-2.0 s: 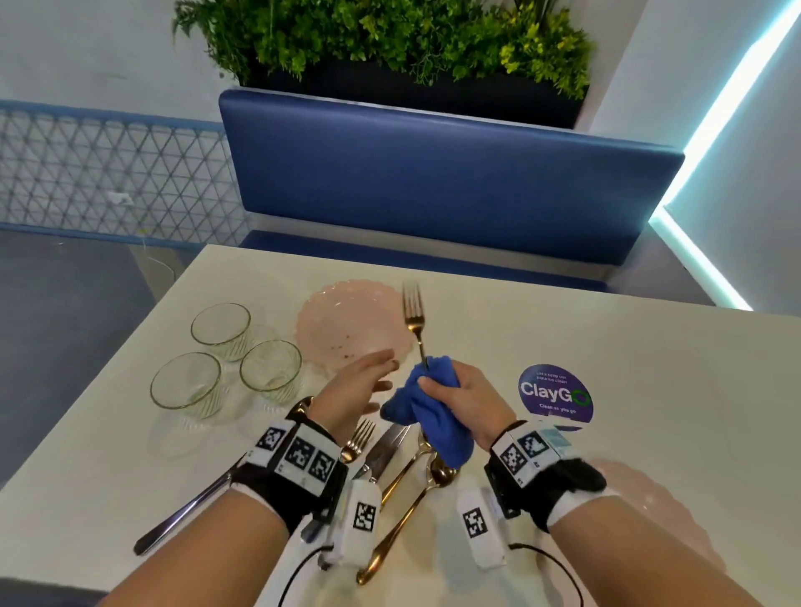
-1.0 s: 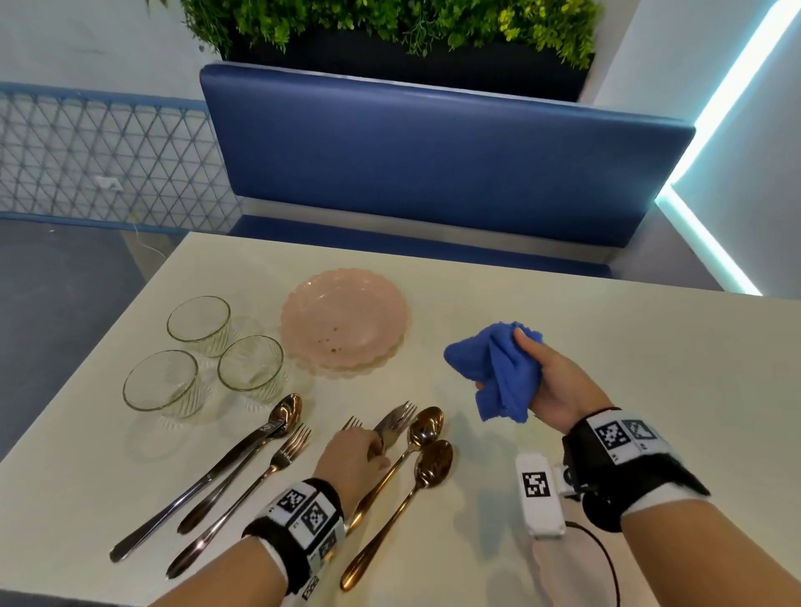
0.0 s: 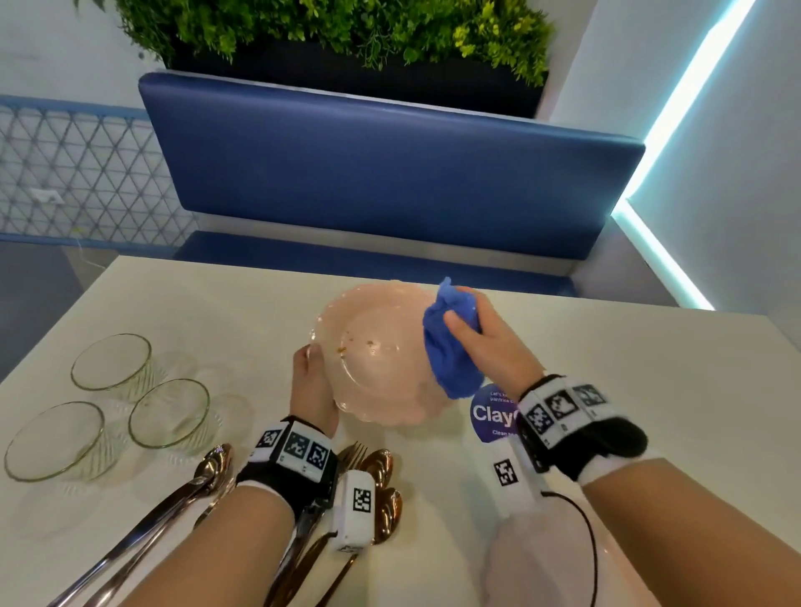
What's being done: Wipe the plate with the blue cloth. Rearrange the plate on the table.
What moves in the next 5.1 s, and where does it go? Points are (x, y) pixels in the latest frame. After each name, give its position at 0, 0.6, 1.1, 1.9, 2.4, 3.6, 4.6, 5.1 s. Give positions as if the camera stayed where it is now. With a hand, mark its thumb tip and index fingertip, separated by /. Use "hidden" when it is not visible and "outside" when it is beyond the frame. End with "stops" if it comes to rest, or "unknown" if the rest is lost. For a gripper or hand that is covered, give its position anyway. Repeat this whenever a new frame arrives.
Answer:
blue cloth: (451, 340) (416, 368) (439, 442) (555, 503) (685, 501) hidden (4, 500) (4, 500)
small pink scalloped plate: (386, 352) (446, 405) (459, 402) (532, 458) (569, 600) (518, 530) (518, 530) outside
left hand: (321, 344)/(328, 342) (375, 343)/(403, 371) (385, 345)/(417, 378) (458, 385)/(488, 414) (497, 482)/(507, 504) unknown
right hand: (446, 316)/(445, 295) (417, 415)/(406, 369) (437, 492)/(425, 445) (551, 544)/(536, 482) (700, 503)/(690, 448) unknown

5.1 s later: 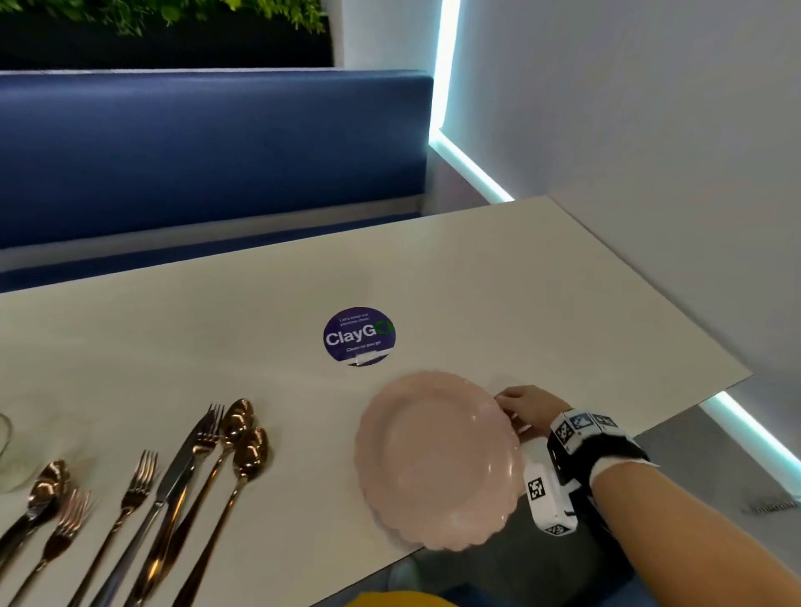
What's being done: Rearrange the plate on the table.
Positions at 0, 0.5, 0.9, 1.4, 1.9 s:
small pink scalloped plate: (438, 458) (400, 419) (273, 378) (193, 311) (217, 231)
large pink scalloped plate: hidden hidden hidden (126, 284) (94, 276)
right hand: (495, 400)/(490, 412) (445, 355)/(441, 371) (322, 305)/(311, 308) (253, 253)/(241, 254) (280, 231)/(278, 223)

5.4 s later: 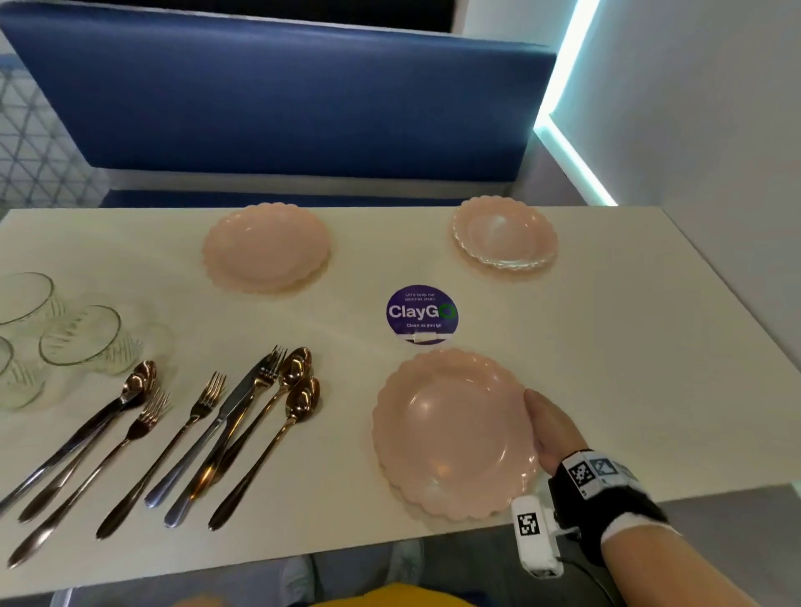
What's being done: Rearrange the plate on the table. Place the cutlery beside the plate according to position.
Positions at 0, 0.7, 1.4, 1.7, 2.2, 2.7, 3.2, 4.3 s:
bunch of cutlery: (188, 438) (188, 438) (212, 431) (213, 430) (214, 420) (204, 417) (207, 402) (252, 342)

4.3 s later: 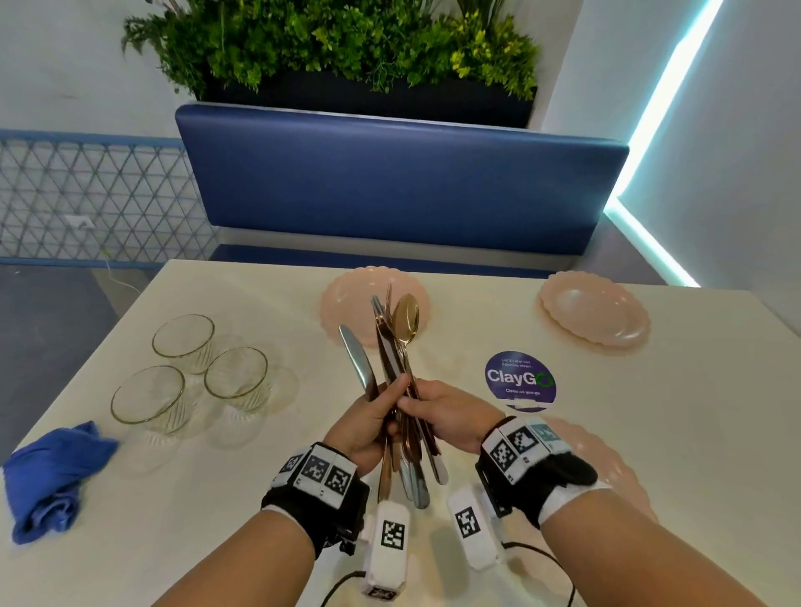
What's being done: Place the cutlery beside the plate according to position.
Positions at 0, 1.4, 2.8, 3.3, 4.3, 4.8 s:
bunch of cutlery: (397, 394) (463, 375) (555, 419) (559, 421) (576, 426) (555, 426)
gold spoon: hidden hidden hidden hidden (628, 396) (700, 493)
left hand: (406, 376)/(418, 389) (469, 357)/(477, 364) (570, 406)/(579, 403) (574, 408)/(582, 404) (599, 422)/(600, 421) (572, 418)/(576, 421)
right hand: (395, 398)/(377, 399) (479, 364)/(469, 375) (671, 517)/(666, 498) (669, 516)/(663, 497) (614, 390)/(621, 397) (686, 491)/(694, 494)

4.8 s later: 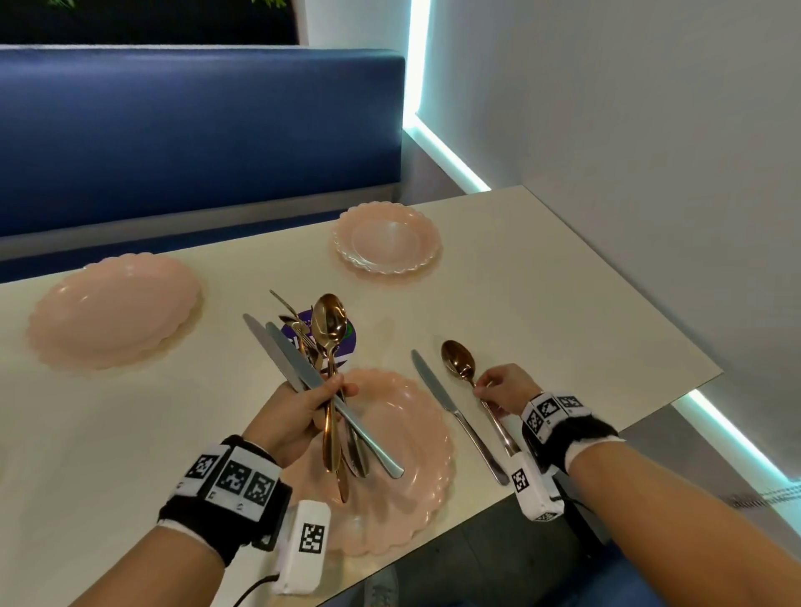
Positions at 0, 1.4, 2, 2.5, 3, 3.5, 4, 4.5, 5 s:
bunch of cutlery: (328, 388) (195, 430) (36, 497) (37, 507) (17, 475) (8, 417) (47, 389) (35, 373) outside
gold fork: hidden hidden (257, 511) (270, 505) (264, 493) stops
table knife: hidden hidden hidden hidden hidden hidden hidden (68, 384) (73, 342)
left hand: (340, 374)/(346, 375) (210, 410)/(232, 419) (59, 460)/(47, 485) (66, 469)/(52, 490) (41, 437)/(32, 456) (38, 388)/(33, 390) (68, 359)/(68, 359) (23, 336)/(64, 339) outside/(15, 344)
right hand: (473, 392)/(476, 393) (218, 401)/(216, 415) (240, 486)/(245, 494) (255, 482)/(267, 477) (46, 461)/(57, 460) (57, 451)/(75, 447) (101, 429)/(107, 428) (120, 415)/(114, 429) (99, 398)/(83, 374)

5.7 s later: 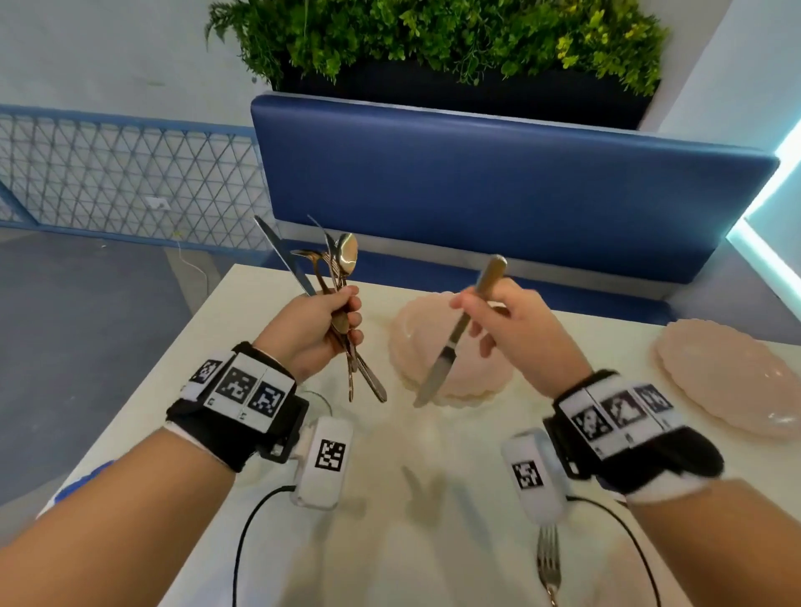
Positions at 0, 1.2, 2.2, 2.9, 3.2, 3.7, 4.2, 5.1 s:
bunch of cutlery: (333, 309) (283, 262) (296, 277) (251, 269) (245, 269) (256, 275) (342, 291) (452, 367)
table knife: (459, 329) (369, 342) (375, 333) stops
gold spoon: hidden hidden (319, 277) (367, 315) (363, 330) (365, 329) (374, 328) (400, 325)
gold fork: hidden hidden hidden hidden hidden hidden (355, 295) (546, 344)
left hand: (350, 288)/(364, 289) (299, 243)/(316, 246) (317, 256)/(336, 268) (265, 244)/(285, 251) (260, 247)/(269, 252) (271, 253)/(284, 257) (362, 268)/(385, 277) (466, 354)/(484, 356)
right hand: (462, 294)/(450, 305) (378, 291)/(382, 292) (326, 262)/(324, 261) (356, 305)/(361, 313) (357, 322)/(358, 316) (357, 315)/(363, 311) (384, 243)/(375, 240) (571, 367)/(569, 368)

